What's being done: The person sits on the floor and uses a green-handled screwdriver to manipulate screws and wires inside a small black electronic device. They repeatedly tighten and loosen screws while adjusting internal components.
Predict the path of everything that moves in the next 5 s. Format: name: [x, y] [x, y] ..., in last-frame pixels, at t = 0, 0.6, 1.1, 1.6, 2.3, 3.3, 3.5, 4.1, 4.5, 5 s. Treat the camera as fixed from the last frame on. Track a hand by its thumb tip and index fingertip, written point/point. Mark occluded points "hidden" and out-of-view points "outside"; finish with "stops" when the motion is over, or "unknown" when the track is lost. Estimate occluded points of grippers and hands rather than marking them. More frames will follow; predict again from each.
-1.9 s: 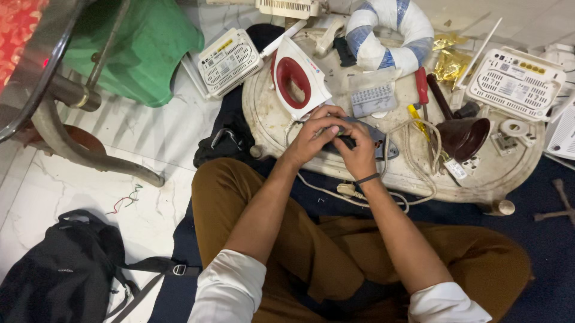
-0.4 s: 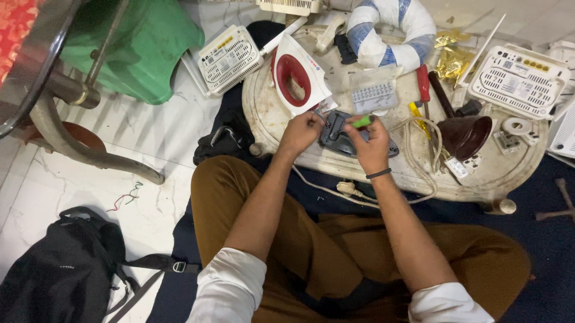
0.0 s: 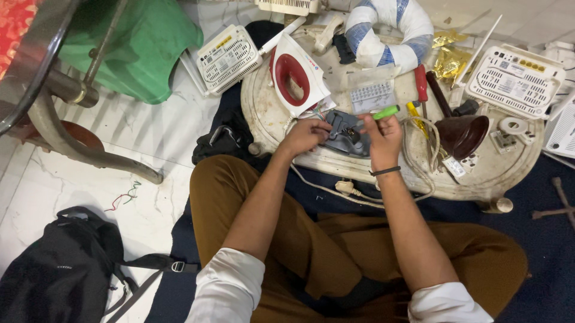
green-handled screwdriver: [381, 115] [390, 112] [352, 126] [350, 128] [360, 126] [375, 118] [373, 119] [361, 125] [360, 124] [352, 130]
left hand: [324, 138]/[330, 130] [333, 136]/[335, 136] [337, 136]/[338, 139] [336, 134]/[338, 138] [317, 136]/[320, 142] [317, 127]/[322, 132] [319, 126]/[321, 133] [322, 132]/[318, 139] [318, 135]/[319, 137] [331, 127]/[327, 120]
right hand: [367, 117]/[370, 114] [380, 114]/[381, 115] [343, 133]/[343, 130] [341, 137]/[341, 134] [350, 134]/[352, 131] [365, 126]/[365, 123] [363, 127]/[363, 125] [355, 132]/[358, 128] [359, 131]/[361, 120] [355, 143]/[355, 121]

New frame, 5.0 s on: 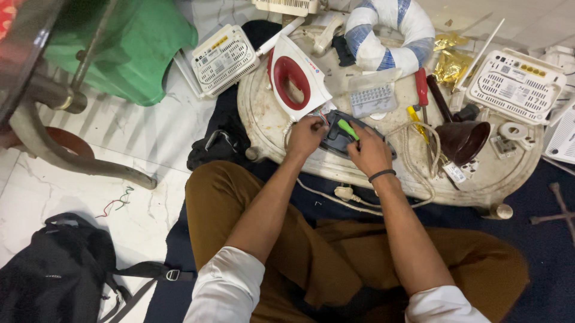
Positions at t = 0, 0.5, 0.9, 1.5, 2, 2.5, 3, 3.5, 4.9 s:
green-handled screwdriver: [349, 131] [349, 133] [349, 132] [347, 133] [344, 137] [344, 133] [344, 140] [373, 130] [359, 140]
left hand: [328, 128]/[323, 121] [322, 133]/[321, 127] [323, 131]/[320, 130] [323, 138]/[314, 146] [324, 143]/[314, 151] [322, 134]/[316, 129] [324, 135]/[318, 132] [328, 129]/[321, 129] [325, 136]/[320, 133]
right hand: [352, 145]/[353, 123] [353, 145]/[350, 123] [354, 145]/[351, 123] [352, 146]/[348, 123] [349, 150]/[347, 124] [351, 149]/[347, 122] [349, 152]/[349, 126] [374, 143]/[377, 131] [358, 154]/[364, 130]

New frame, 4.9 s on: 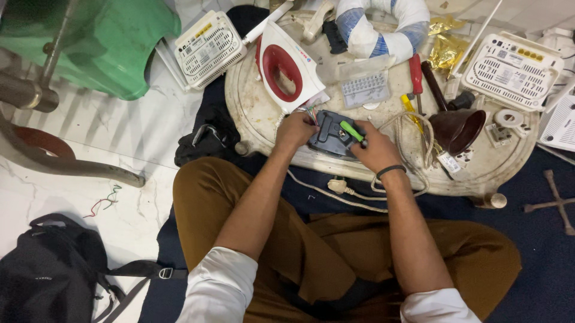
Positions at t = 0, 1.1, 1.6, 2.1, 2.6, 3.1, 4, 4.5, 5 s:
green-handled screwdriver: [353, 133] [359, 129] [363, 126] [371, 125] [365, 127] [362, 127] [367, 127] [379, 123] [377, 121]
dark grey iron soleplate: [343, 135] [344, 132] [345, 132] [348, 133] [348, 132] [348, 132] [349, 133] [353, 134] [355, 134]
left hand: [318, 129]/[312, 125] [318, 121]/[312, 129] [316, 122]/[313, 125] [320, 125]/[313, 122] [331, 141]/[341, 118] [334, 141]/[340, 118] [333, 137]/[338, 116] [333, 137]/[340, 117] [343, 147]/[350, 121]
right hand: [352, 147]/[358, 122] [358, 140]/[361, 120] [361, 138]/[365, 118] [369, 138]/[374, 123] [365, 140]/[372, 123] [364, 142]/[371, 124] [364, 139]/[370, 125] [377, 137]/[382, 132] [377, 136]/[381, 130]

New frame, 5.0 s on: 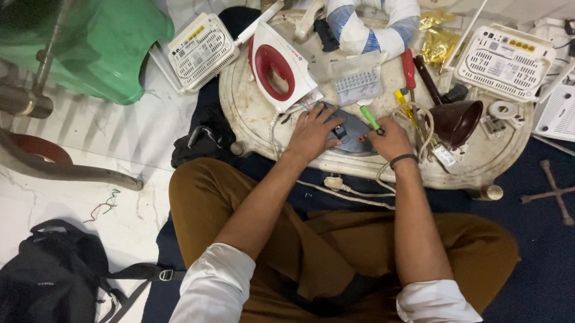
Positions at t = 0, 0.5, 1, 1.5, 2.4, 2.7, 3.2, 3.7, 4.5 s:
green-handled screwdriver: [371, 119] [373, 115] [366, 117] [364, 118] [364, 117] [344, 119] [332, 126] [332, 126] [345, 119]
dark grey iron soleplate: [349, 133] [349, 133] [347, 134] [348, 133] [343, 131] [337, 130] [342, 129] [342, 129] [336, 129]
left hand: [338, 145]/[343, 120] [337, 147]/[339, 115] [337, 147]/[339, 116] [338, 148]/[340, 119] [317, 130]/[327, 113] [314, 121]/[320, 113] [310, 132]/[303, 137] [309, 128]/[301, 138] [310, 120]/[306, 132]
right hand: [371, 134]/[376, 127] [366, 128]/[368, 123] [362, 131]/[362, 125] [361, 130]/[362, 125] [359, 125]/[361, 123] [340, 128]/[343, 123] [329, 133]/[333, 127] [331, 134]/[332, 127] [341, 126]/[343, 118]

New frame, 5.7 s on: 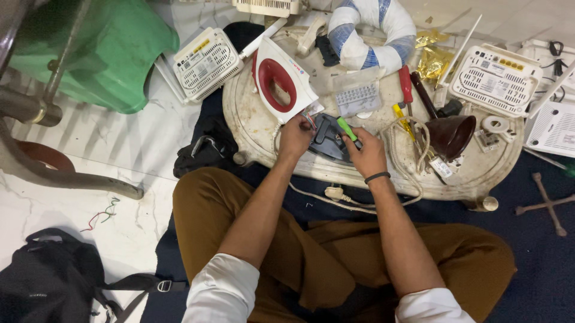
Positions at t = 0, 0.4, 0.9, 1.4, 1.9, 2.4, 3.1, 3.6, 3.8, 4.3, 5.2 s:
left hand: [314, 132]/[308, 124] [314, 131]/[312, 127] [313, 128]/[314, 123] [310, 134]/[312, 131] [313, 136]/[313, 130] stops

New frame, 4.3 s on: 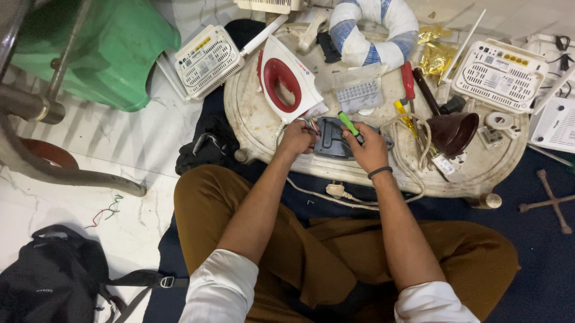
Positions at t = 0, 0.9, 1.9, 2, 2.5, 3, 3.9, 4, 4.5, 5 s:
green-handled screwdriver: [350, 127] [350, 126] [348, 127] [349, 128] [337, 138] [332, 141] [338, 135] [338, 135] [336, 138] [331, 142]
left hand: [318, 138]/[317, 131] [318, 138]/[317, 131] [318, 138]/[317, 131] [318, 138]/[317, 131] [317, 139]/[312, 131] [318, 138]/[315, 145] [320, 133]/[315, 144] [319, 132]/[313, 144] [318, 137]/[313, 144] [318, 139]/[310, 150]
right hand: [344, 133]/[347, 126] [344, 133]/[347, 127] [344, 133]/[348, 128] [344, 133]/[349, 126] [335, 144]/[341, 135] [330, 147]/[334, 138] [335, 142]/[340, 134] [336, 140]/[341, 132] [334, 144]/[338, 135] [331, 147]/[335, 139]

